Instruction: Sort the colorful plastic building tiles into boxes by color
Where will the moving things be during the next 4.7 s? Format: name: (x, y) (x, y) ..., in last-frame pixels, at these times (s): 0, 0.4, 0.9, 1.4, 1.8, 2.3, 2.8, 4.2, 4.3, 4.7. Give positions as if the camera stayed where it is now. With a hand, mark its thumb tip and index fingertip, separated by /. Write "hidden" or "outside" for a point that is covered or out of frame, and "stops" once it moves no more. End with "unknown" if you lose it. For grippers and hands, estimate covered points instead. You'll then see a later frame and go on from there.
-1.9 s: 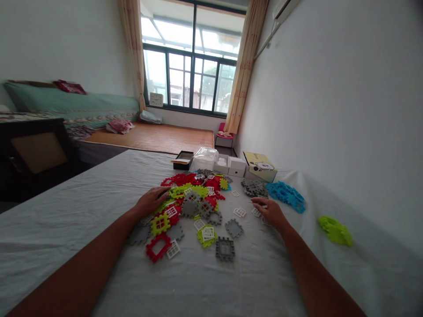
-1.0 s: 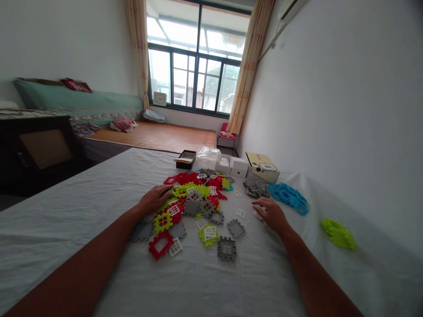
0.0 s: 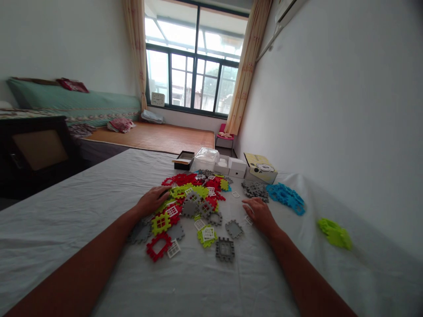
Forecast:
white window insert: (236, 195) (237, 198) (244, 207) (258, 215) (258, 215) hidden hidden hidden hidden hidden
white window insert: (208, 233) (208, 233) (208, 233) (208, 233) (212, 231) (252, 212) (258, 216) hidden hidden hidden
white window insert: hidden hidden hidden hidden hidden (213, 232) (213, 232) (259, 218) hidden hidden
right hand: (245, 206)/(242, 203) (238, 204)/(237, 196) (245, 207)/(240, 203) (211, 240)/(206, 225) (212, 237)/(207, 230) (246, 211)/(244, 210) (212, 238)/(209, 229) (253, 210)/(250, 210) (245, 219)/(242, 213) (237, 239)/(233, 235)

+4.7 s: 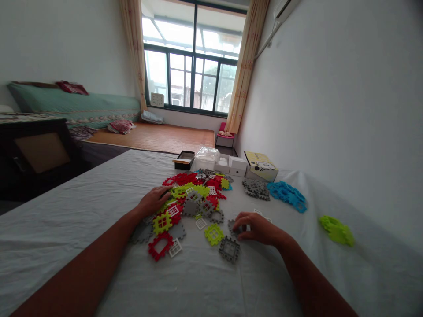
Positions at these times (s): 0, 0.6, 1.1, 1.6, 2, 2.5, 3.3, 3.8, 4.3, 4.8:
light gray frame tile: (235, 228) (262, 194) (263, 187) hidden hidden hidden hidden hidden hidden hidden
dark gray frame tile: (229, 250) (229, 250) (229, 250) (227, 248) (247, 202) (250, 186) hidden hidden hidden hidden
lime green frame tile: (214, 234) (214, 234) (214, 234) (214, 234) (214, 234) (214, 234) (224, 211) (327, 222) (325, 223) hidden
right hand: (238, 238)/(234, 233) (263, 195)/(263, 194) (262, 185)/(261, 184) (230, 249)/(225, 233) (249, 212)/(244, 203) (247, 185)/(245, 186) (230, 209)/(225, 208) (332, 220)/(335, 217) (315, 219)/(313, 215) (212, 213)/(210, 199)

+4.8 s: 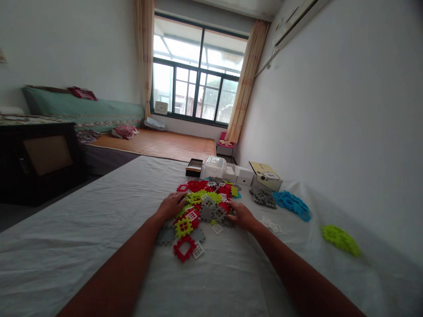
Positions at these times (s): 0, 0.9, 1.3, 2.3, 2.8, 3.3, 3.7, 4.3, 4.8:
lime green tile: hidden (306, 215) (330, 235) hidden hidden hidden hidden hidden hidden
lime green tile: hidden hidden hidden hidden (230, 217) (288, 209) (360, 244) hidden hidden
right hand: (228, 217)/(225, 204) (303, 218)/(311, 212) (328, 236)/(331, 230) (209, 202)/(209, 193) (225, 209)/(229, 212) (295, 207)/(291, 206) (364, 241)/(365, 240) (359, 230)/(361, 231) (222, 213)/(224, 204)

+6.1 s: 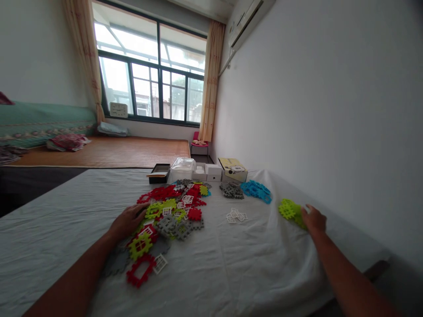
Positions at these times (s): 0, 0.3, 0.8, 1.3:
red tile: (194, 214) (194, 214) (192, 218) (268, 218)
right hand: (304, 208)/(305, 206) (246, 197)/(245, 193) (190, 225)/(188, 213) (270, 216)/(268, 217)

